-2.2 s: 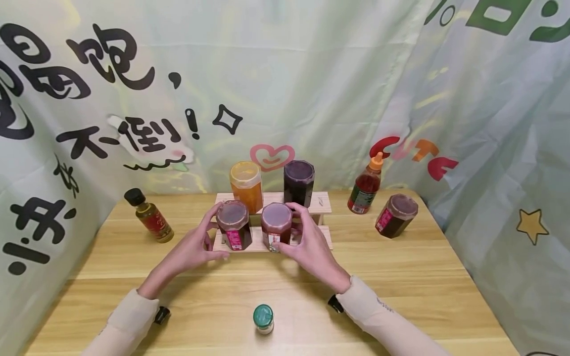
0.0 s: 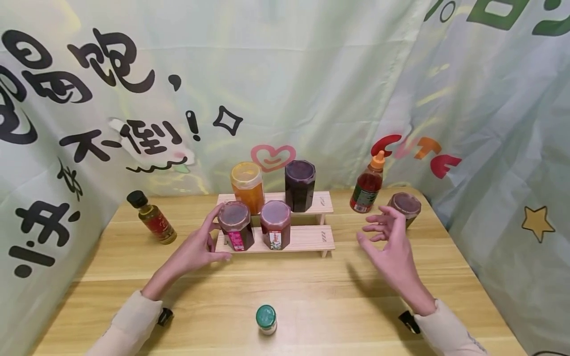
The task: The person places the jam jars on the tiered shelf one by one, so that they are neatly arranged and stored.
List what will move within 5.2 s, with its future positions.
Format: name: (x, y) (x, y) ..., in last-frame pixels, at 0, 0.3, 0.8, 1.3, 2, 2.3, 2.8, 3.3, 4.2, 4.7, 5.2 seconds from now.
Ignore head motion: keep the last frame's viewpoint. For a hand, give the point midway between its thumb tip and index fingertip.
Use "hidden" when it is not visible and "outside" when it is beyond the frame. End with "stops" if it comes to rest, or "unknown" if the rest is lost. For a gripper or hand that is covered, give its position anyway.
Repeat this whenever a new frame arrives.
dark jam jar with pink label: (400, 213) (400, 213) (400, 213) (400, 213) (399, 215) (399, 214) (395, 217) (386, 223) (362, 231) (342, 234) (328, 231)
right hand: (375, 221) (397, 220) (414, 217) (415, 214) (411, 209) (412, 209) (406, 210) (399, 215) (374, 225) (353, 230) (339, 227)

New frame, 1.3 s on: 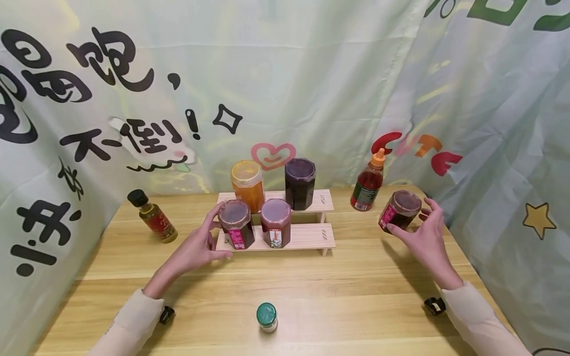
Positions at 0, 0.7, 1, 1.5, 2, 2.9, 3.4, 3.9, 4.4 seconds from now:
dark jam jar with pink label: (400, 212) (400, 213) (399, 212) (395, 215) (386, 221) (362, 228) (342, 232) (328, 229) (324, 225)
right hand: (416, 212) (412, 207) (412, 207) (406, 208) (399, 213) (374, 223) (354, 228) (339, 225) (333, 221)

